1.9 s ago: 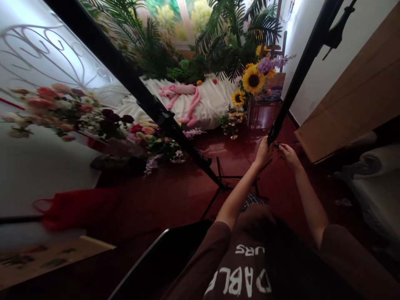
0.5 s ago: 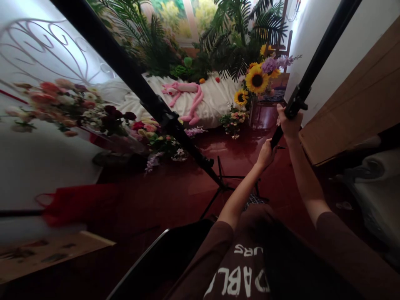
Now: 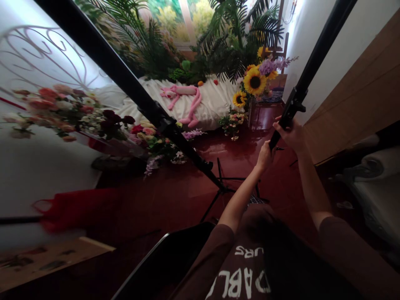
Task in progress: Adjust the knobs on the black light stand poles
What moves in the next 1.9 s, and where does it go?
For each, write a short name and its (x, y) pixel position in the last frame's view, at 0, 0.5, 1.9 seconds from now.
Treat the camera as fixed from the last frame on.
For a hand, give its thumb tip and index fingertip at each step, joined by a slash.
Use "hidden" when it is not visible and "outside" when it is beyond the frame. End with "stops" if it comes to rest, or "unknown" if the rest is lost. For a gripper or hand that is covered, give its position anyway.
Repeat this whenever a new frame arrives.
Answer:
black light stand: (292, 106) (293, 105) (288, 113)
left hand: (276, 147)/(273, 142) (276, 146)/(273, 142) (225, 172)/(225, 172)
right hand: (274, 124)/(277, 122) (281, 149)/(281, 145) (279, 152)/(282, 152)

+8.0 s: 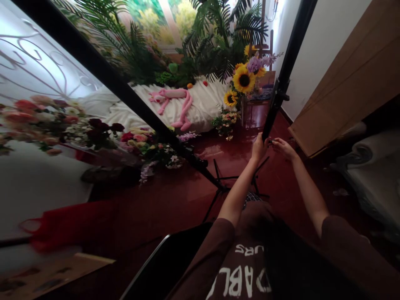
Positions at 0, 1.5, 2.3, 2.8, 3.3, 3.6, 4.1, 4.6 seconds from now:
black light stand: (277, 100) (276, 106) (275, 109) (273, 110) (273, 112) (274, 109) (266, 124) (266, 124)
black light stand: (159, 127) (159, 127) (159, 127) (159, 127) (159, 127) (159, 127) (150, 129) (149, 130)
left hand: (268, 138)/(266, 135) (268, 139)/(263, 132) (268, 139)/(263, 135) (268, 140)/(264, 136) (258, 150)/(257, 148) (202, 178)/(207, 177) (194, 156)/(192, 155) (193, 156)/(192, 154)
right hand: (271, 142)/(273, 142) (258, 132)/(261, 121) (274, 148)/(273, 138) (272, 138)/(274, 132) (271, 140)/(273, 144) (254, 160)/(255, 160) (209, 159)/(207, 170) (202, 167)/(212, 164)

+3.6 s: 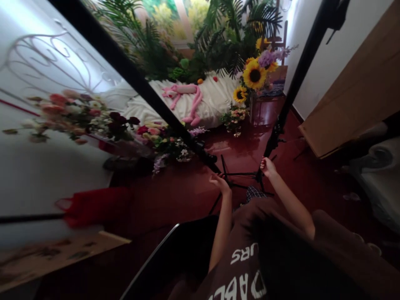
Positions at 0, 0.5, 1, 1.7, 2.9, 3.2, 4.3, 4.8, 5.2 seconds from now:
black light stand: (287, 106) (277, 122) (277, 122) (277, 122) (277, 122) (277, 122) (287, 101) stops
black light stand: (170, 118) (164, 123) (163, 125) (160, 125) (165, 120) (170, 121) stops
left hand: (210, 172)/(214, 172) (203, 151)/(201, 150) (203, 151)/(202, 149) (195, 145)/(196, 143) (182, 133)/(189, 131) (191, 141)/(196, 139) (273, 143)/(269, 136) (277, 139)/(275, 134) (276, 140)/(275, 134)
right hand: (262, 158)/(263, 158) (218, 154)/(215, 165) (210, 162)/(221, 160) (216, 171)/(207, 162) (204, 156)/(215, 163) (204, 153)/(211, 168) (287, 136)/(281, 144) (280, 143)/(282, 140) (275, 136)/(277, 131)

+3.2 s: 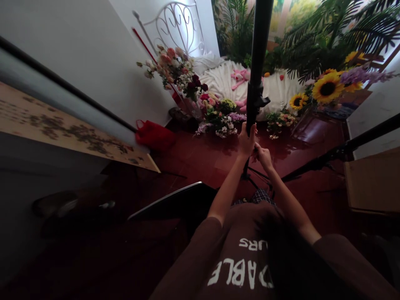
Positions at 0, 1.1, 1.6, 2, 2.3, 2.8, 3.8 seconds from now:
black light stand: (342, 150) (377, 132) (383, 130) (382, 132) (379, 132) (399, 119) (392, 126)
left hand: (253, 125)/(255, 125) (322, 165)/(319, 156) (327, 163)/(326, 158) stops
right hand: (255, 140)/(252, 155) (339, 166)/(326, 170) (328, 169)/(331, 167) (328, 160)/(332, 156) (327, 146)/(324, 152) unknown

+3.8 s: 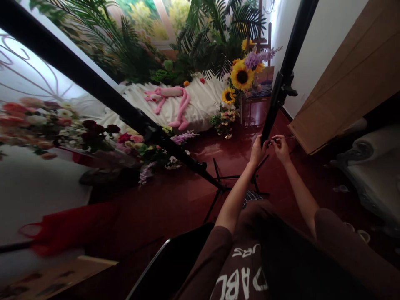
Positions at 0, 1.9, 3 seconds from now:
black light stand: (279, 96) (264, 127) (264, 127)
left hand: (267, 141)/(266, 137) (188, 160)/(191, 159) (188, 160)/(191, 158)

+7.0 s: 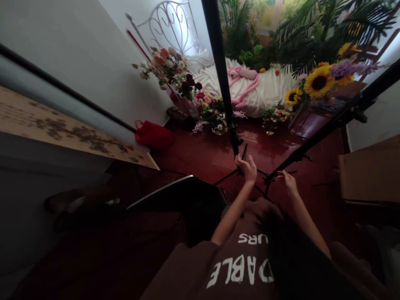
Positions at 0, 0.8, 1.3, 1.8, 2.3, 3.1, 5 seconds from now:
black light stand: (331, 126) (346, 113) (345, 113) (351, 107) (349, 109) (339, 118) (322, 134)
black light stand: (228, 108) (229, 100) (229, 100) (229, 100) (229, 100) (229, 100) (226, 95)
left hand: (248, 155)/(240, 152) (308, 150)/(306, 149) (307, 151)/(306, 150) (309, 152)/(305, 148) (309, 155)/(306, 142) (307, 152)/(306, 146) (236, 132)/(234, 128)
right hand: (283, 169)/(278, 173) (311, 153)/(306, 161) (316, 155)/(312, 152) unknown

